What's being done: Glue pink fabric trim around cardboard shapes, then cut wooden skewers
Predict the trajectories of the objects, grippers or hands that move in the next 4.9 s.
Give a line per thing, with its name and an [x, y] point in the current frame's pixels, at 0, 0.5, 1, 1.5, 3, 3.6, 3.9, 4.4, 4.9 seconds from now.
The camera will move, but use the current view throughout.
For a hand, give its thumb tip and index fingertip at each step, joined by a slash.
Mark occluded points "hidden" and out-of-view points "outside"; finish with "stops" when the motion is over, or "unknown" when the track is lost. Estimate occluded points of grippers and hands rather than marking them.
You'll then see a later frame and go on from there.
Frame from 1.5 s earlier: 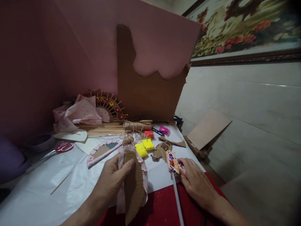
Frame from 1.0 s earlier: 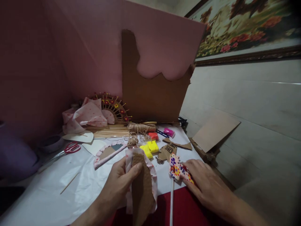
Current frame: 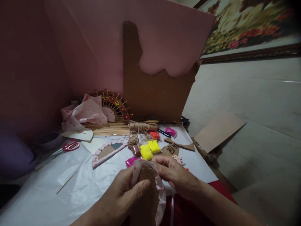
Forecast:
cardboard semicircle with pink fabric trim: [148, 193] [148, 198] [147, 199] [150, 205] [147, 198] [146, 195] [146, 200] [148, 200] [147, 197]
left hand: [149, 180]/[152, 183] [149, 181]/[150, 183] [150, 179]/[150, 184] [154, 189]/[153, 196] [151, 181]/[150, 185] [150, 173]/[147, 174] [149, 174]/[147, 172] [145, 173]/[146, 170] [138, 159]/[138, 163]
right hand: [151, 164]/[156, 176] [151, 168]/[156, 178] [154, 164]/[156, 179] [150, 167]/[155, 174] [152, 167]/[154, 178] [150, 172]/[155, 178] [149, 175]/[153, 182] [150, 175]/[154, 182] [152, 173]/[157, 180]

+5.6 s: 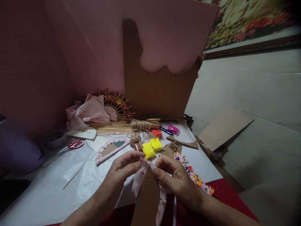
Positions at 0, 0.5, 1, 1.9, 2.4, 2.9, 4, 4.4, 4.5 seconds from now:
cardboard semicircle with pink fabric trim: [148, 196] [148, 197] [149, 194] [151, 171] [152, 172] [150, 183] [148, 192] stops
left hand: [142, 161]/[145, 157] [147, 165]/[147, 165] [147, 163]/[150, 164] [153, 176]/[155, 171] [154, 185]/[155, 166] [157, 204]/[166, 174] [152, 175]/[158, 167] [154, 175]/[156, 176] [154, 175]/[156, 175]
right hand: [153, 169]/[158, 175] [152, 170]/[157, 176] [157, 165]/[159, 169] [176, 151]/[164, 159] [160, 178]/[157, 182] [155, 185]/[154, 193] [158, 174]/[150, 162] [160, 160]/[156, 166] [158, 161]/[156, 167]

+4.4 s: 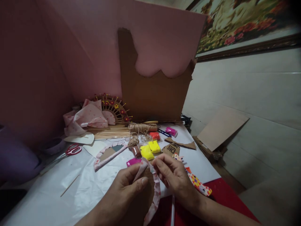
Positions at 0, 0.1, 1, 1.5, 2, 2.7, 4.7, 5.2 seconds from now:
cardboard semicircle with pink fabric trim: [147, 193] [147, 193] [149, 196] [150, 200] [149, 200] [149, 203] [145, 180] [148, 174]
left hand: [151, 178]/[153, 178] [151, 177]/[153, 177] [152, 181]/[150, 190] [154, 183]/[154, 189] [154, 183]/[148, 192] [154, 185]/[154, 193] unknown
right hand: [156, 162]/[153, 168] [155, 163]/[153, 169] [157, 175]/[150, 175] [156, 174]/[150, 176] [153, 165]/[148, 167] [154, 174]/[154, 176] [152, 167]/[153, 172] [156, 165]/[157, 169]

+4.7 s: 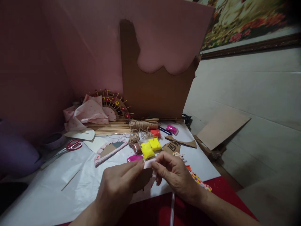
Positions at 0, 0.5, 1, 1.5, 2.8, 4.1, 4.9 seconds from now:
cardboard semicircle with pink fabric trim: [146, 177] [149, 171] [142, 194] [150, 190] [146, 194] [149, 200] [149, 196]
right hand: [153, 164]/[154, 169] [157, 163]/[158, 167] [156, 168]/[156, 172] [155, 165]/[157, 171] [152, 167]/[154, 172] [157, 158]/[155, 174] [152, 172]/[155, 175]

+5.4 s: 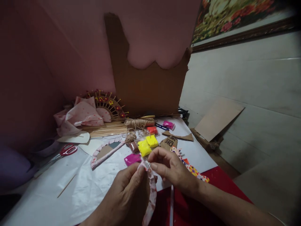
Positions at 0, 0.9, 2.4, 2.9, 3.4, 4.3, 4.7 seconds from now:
cardboard semicircle with pink fabric trim: [144, 195] [139, 192] [139, 211] [139, 202] [136, 198] [138, 199] [136, 197]
floral hot glue gun: [187, 165] [187, 165] [156, 147] [165, 142] [172, 143] [171, 151] [183, 158]
left hand: [149, 166]/[152, 180] [143, 161]/[148, 171] [149, 172]/[158, 186] [145, 166]/[165, 182] [145, 165]/[163, 191] [145, 164]/[163, 175] [139, 158]/[163, 195]
right hand: [148, 166]/[151, 165] [163, 149]/[158, 145] [145, 170]/[152, 166] [151, 160]/[153, 162] [160, 153]/[161, 153] [159, 164]/[156, 166] [173, 167]/[179, 190]

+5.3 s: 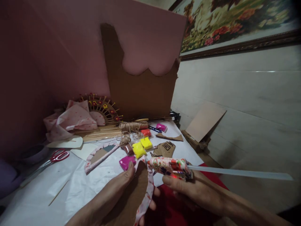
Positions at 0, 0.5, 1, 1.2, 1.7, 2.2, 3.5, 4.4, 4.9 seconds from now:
cardboard semicircle with pink fabric trim: [134, 196] [134, 198] [134, 198] [134, 198] [133, 199] [131, 200] [129, 204] [129, 202] [128, 199]
floral hot glue gun: [170, 167] [171, 169] [172, 165] [172, 168] [169, 173] [169, 171] [162, 175] [161, 173] [172, 160]
left hand: [139, 162]/[157, 191] [138, 163]/[157, 193] [138, 163]/[158, 193] [138, 162]/[158, 189] [140, 163]/[157, 184] [139, 164]/[158, 190] [136, 161]/[156, 183] [139, 163]/[155, 182] [135, 158]/[157, 196]
right hand: [164, 176]/[166, 193] [165, 178]/[168, 196] [165, 174]/[166, 192] [164, 179]/[166, 193] [161, 185]/[158, 204] [161, 182]/[157, 199] [154, 191]/[154, 204] [154, 188]/[156, 203] [164, 177]/[169, 191]

